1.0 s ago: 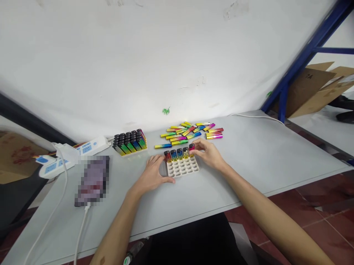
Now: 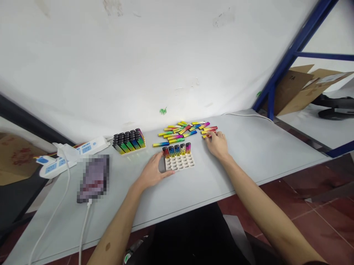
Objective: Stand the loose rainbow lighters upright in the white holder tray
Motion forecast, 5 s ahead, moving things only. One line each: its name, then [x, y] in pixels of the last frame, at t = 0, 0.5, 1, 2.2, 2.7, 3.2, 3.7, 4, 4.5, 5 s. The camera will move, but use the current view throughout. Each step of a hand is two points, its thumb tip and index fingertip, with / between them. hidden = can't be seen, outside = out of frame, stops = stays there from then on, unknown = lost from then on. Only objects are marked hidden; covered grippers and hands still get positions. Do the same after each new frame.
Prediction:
magenta and yellow lighter: [209, 136] [207, 139] [202, 138] [207, 142] [206, 142] [184, 153] [168, 159] stops
left hand: [174, 170]/[166, 151] [175, 171]/[165, 152] [176, 173]/[168, 156] [175, 173]/[167, 158] [176, 174]/[167, 158] [177, 175]/[168, 159] [176, 176]/[169, 160] [176, 176]/[169, 162] [176, 175]/[168, 159] [176, 175]/[168, 158]
right hand: [207, 137]/[208, 134] [207, 143]/[207, 139] [201, 140]/[200, 136] [206, 133]/[208, 147] [207, 134]/[203, 145] [184, 152]/[186, 150] [168, 161]/[167, 157] [168, 161]/[172, 159] [188, 137]/[184, 135] [192, 141]/[193, 139]

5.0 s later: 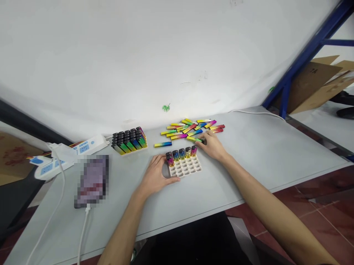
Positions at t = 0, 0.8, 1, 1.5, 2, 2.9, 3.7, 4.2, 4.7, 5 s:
green and yellow lighter: [195, 139] [210, 136] [210, 136] [209, 136] [204, 134] [177, 159] stops
red and yellow lighter: [217, 131] [217, 131] [217, 131] [217, 131] [217, 131] [217, 131] [217, 131] [214, 135] [211, 136] [214, 136]
right hand: [196, 141]/[198, 139] [211, 125]/[211, 141] [209, 127]/[212, 141] [208, 128]/[211, 142] [201, 131]/[201, 136] [178, 160]/[177, 156] [210, 125]/[212, 129] [213, 136]/[214, 135] [210, 128]/[211, 141] [213, 127]/[214, 141]

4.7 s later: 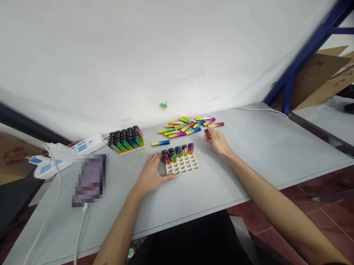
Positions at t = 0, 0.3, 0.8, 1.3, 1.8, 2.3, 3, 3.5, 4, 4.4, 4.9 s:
red and yellow lighter: [209, 135] [212, 135] [211, 135] [205, 133] [197, 141] [181, 154] [179, 157] stops
red and yellow lighter: [217, 125] [217, 125] [217, 125] [217, 125] [217, 125] [217, 125] [218, 128] [218, 130] [211, 133] [214, 133] [215, 133]
right hand: [207, 127]/[209, 140] [211, 125]/[213, 139] [210, 127]/[212, 139] [204, 129]/[203, 136] [201, 138]/[202, 136] [182, 157]/[181, 151] [209, 127]/[207, 124] [217, 130]/[217, 129] [211, 123]/[210, 138] [213, 125]/[216, 138] [213, 126]/[216, 138]

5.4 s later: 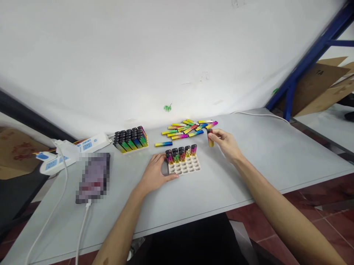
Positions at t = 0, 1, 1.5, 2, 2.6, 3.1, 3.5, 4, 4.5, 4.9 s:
red and yellow lighter: [211, 138] [189, 155] [187, 159] stops
blue and yellow lighter: [163, 144] [163, 144] [163, 144] [172, 145] [204, 137] [212, 139] [213, 138] [206, 140] [204, 142] [197, 155]
left hand: [178, 175]/[171, 157] [179, 177]/[172, 158] [176, 182]/[171, 159] [175, 184]/[171, 159] [175, 180]/[170, 157] stops
right hand: [210, 134]/[211, 138] [188, 157]/[194, 159] [184, 137]/[184, 141] [174, 147]/[175, 143] [202, 134]/[201, 139] [210, 131]/[215, 145] [211, 129]/[215, 144] [205, 132]/[201, 141] [202, 142]/[202, 144] [197, 158]/[200, 155]

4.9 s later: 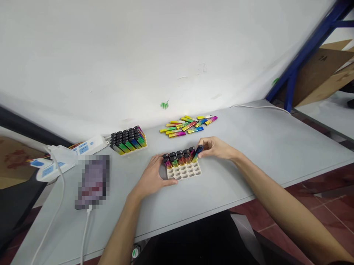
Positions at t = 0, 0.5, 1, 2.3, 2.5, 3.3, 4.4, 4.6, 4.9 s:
blue and yellow lighter: [196, 130] [196, 130] [196, 130] [202, 130] [201, 132] [207, 133] [213, 135] [213, 135] [209, 133]
right hand: [198, 156]/[201, 152] [195, 159]/[199, 154] [195, 156]/[201, 155] [203, 134]/[206, 129] [207, 135]/[207, 132] [201, 134]/[203, 135] [211, 128]/[217, 139] [211, 127]/[214, 140] [207, 134]/[208, 136]

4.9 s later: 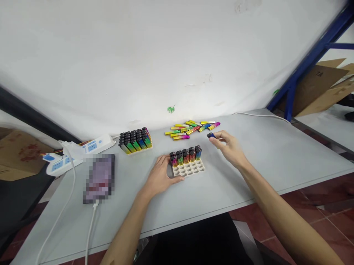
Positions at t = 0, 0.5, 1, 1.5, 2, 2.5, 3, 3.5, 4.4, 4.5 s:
blue and yellow lighter: [212, 137] [177, 166] [174, 167] stops
blue and yellow lighter: [204, 127] [204, 127] [204, 127] [204, 128] [213, 136] [208, 137] [209, 139] [213, 139] [209, 138] [208, 136]
left hand: [183, 178]/[175, 158] [184, 180]/[176, 165] [184, 181]/[175, 163] stops
right hand: [211, 137]/[212, 140] [177, 169]/[176, 164] [177, 162]/[190, 169] [200, 134]/[202, 134] [212, 140]/[213, 138] [207, 133]/[203, 136] [207, 130]/[204, 137] [212, 129]/[215, 142] [209, 129]/[204, 139] [205, 133]/[205, 138]

